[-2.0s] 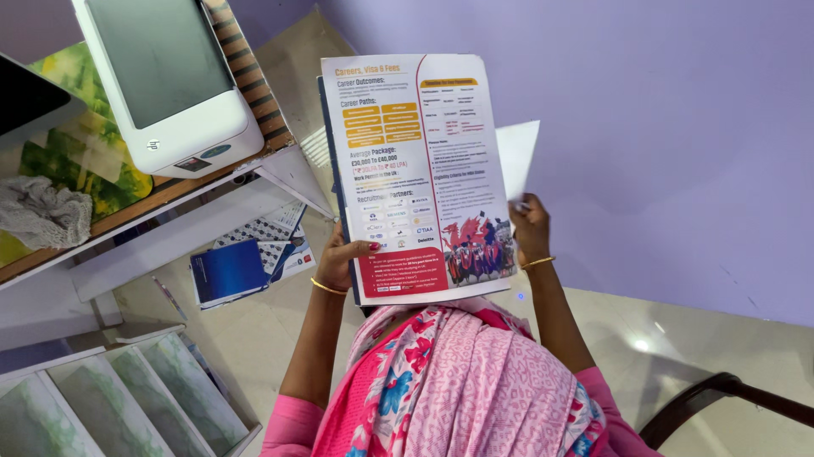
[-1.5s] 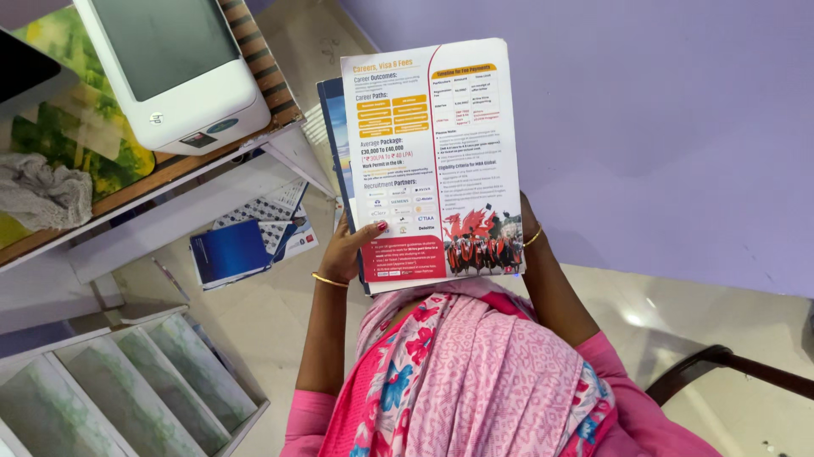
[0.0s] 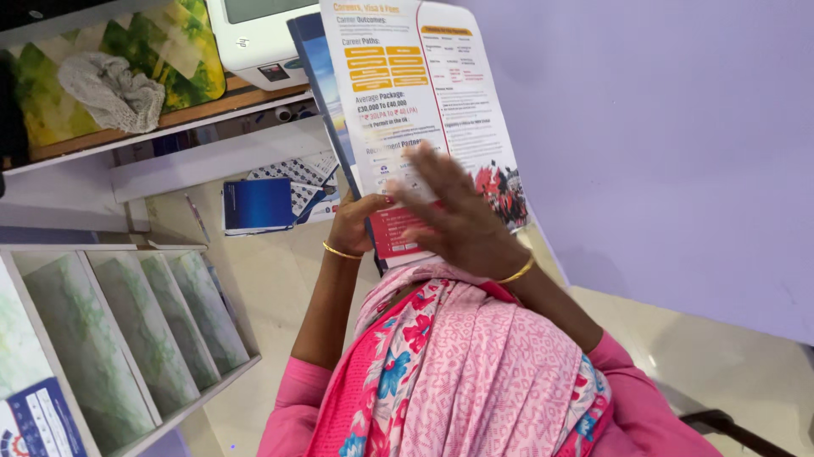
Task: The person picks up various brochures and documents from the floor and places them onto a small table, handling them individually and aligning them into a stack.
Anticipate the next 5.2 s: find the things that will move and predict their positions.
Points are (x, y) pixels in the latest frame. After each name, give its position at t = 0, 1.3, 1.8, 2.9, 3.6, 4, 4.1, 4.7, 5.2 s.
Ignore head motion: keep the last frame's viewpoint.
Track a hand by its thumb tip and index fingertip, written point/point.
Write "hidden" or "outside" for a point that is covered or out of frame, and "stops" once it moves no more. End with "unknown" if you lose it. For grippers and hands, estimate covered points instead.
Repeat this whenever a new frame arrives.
paper stack with red and white careers flyer: (420, 133) (176, 354) (11, 425) outside (37, 435) outside outside outside outside
left hand: (386, 207)/(385, 181) (229, 415)/(227, 387) outside outside (94, 448)/outside outside outside (252, 429)/(257, 444) (297, 367)/(300, 367)
right hand: (423, 217)/(421, 166) (241, 332)/(219, 295) (71, 381)/(48, 360) outside (53, 389)/(26, 384) (44, 401)/(18, 410) (44, 402)/(8, 412) (93, 426)/(99, 432) (176, 411)/(186, 411)

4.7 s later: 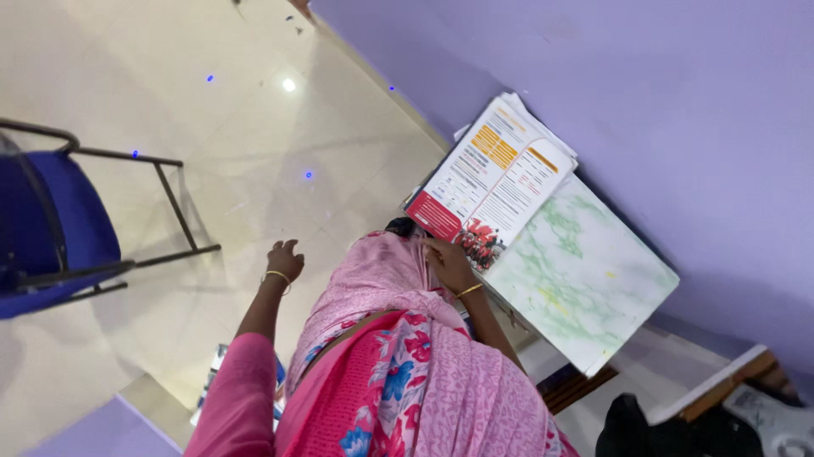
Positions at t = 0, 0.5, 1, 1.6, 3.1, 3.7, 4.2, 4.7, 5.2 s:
bundle of white forms and blue brochure: hidden (247, 408) (247, 408) (247, 408) (247, 408) (247, 408) (247, 400) (246, 407) (230, 421)
left hand: (307, 253)/(301, 234) (291, 318)/(293, 311) (199, 348)/(197, 342) (311, 299)/(313, 300) (229, 401)/(228, 400) (261, 393)/(261, 396) (262, 393)/(277, 405) (254, 402)/(266, 400) (243, 391)/(247, 387)
right hand: (428, 252)/(424, 243) (380, 253)/(375, 250) (263, 221)/(255, 222) (152, 215)/(155, 222) (119, 402)/(129, 403) (214, 387)/(213, 392) (244, 374)/(228, 377) (229, 399)/(223, 403) (229, 374)/(221, 380)

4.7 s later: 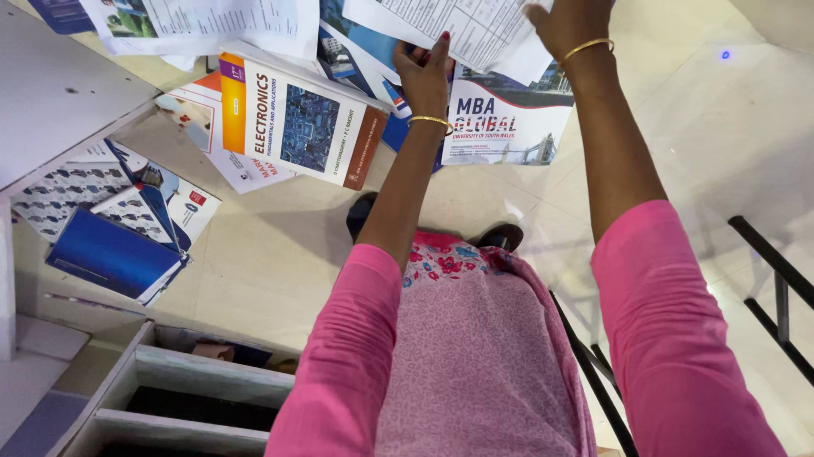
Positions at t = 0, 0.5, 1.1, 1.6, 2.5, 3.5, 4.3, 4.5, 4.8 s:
bundle of white forms and blue brochure: (464, 25) (474, 103) hidden hidden hidden hidden outside outside outside
left hand: (444, 39)/(419, 33) (450, 195)/(444, 194) outside unknown
right hand: (524, 20)/outside (501, 185)/(528, 143) outside unknown

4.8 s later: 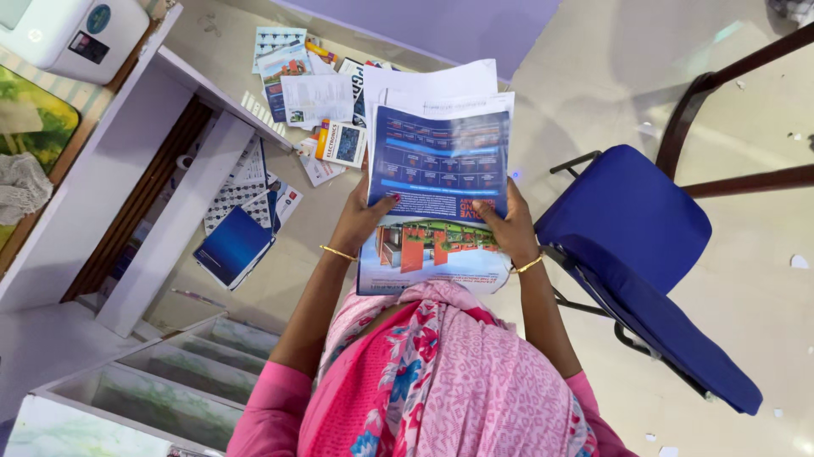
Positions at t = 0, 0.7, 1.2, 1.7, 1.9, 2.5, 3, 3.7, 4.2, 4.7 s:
bundle of white forms and blue brochure: (436, 193) (336, 67) (277, 72) (241, 234) (222, 311) outside outside outside outside outside
left hand: (394, 197)/(391, 165) (328, 148)/(331, 139) (324, 166)/(321, 161) (320, 275)/(316, 273) (307, 332)/(299, 331) outside outside outside outside outside
right hand: (475, 199)/(483, 175) (394, 102)/(393, 93) (356, 99)/(348, 93) (308, 210)/(298, 209) (284, 272)/(271, 269) (128, 427)/(116, 424) outside outside outside (189, 455)/outside

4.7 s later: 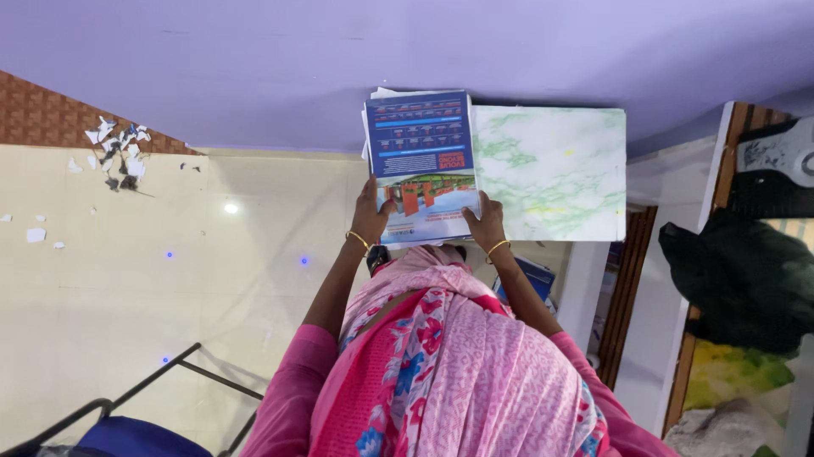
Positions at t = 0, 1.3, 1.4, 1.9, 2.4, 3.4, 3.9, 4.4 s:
left hand: (393, 203)/(373, 174) (401, 398)/(397, 391) (424, 404)/(418, 399) outside outside outside outside (376, 435)/(394, 439)
right hand: (462, 209)/(481, 186) (404, 250)/(390, 247) (394, 264)/(382, 263) (381, 364)/(372, 364) (318, 395)/(317, 393) outside outside (355, 453)/outside

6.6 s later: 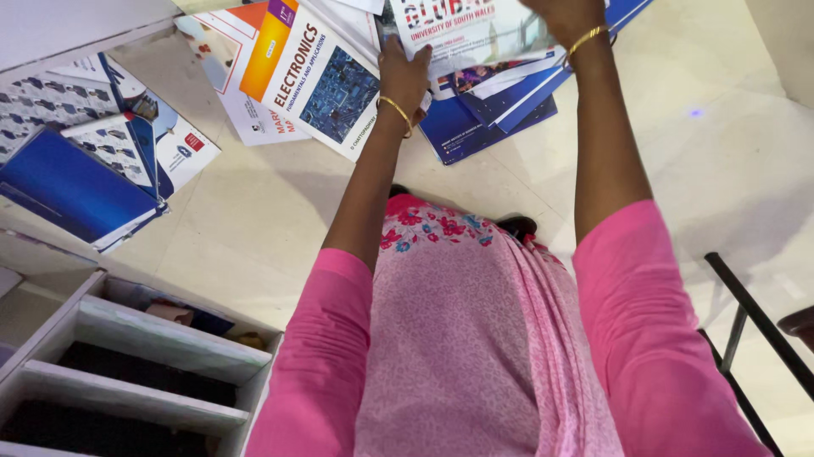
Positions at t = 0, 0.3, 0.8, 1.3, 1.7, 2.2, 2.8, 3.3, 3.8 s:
MBA Global brochure: (473, 28) (528, 86) hidden hidden hidden hidden hidden hidden hidden
PGDM brochure bundle: (490, 74) (714, 203) hidden hidden hidden hidden hidden hidden hidden
left hand: (430, 50)/(392, 34) (526, 192)/(489, 148) outside unknown

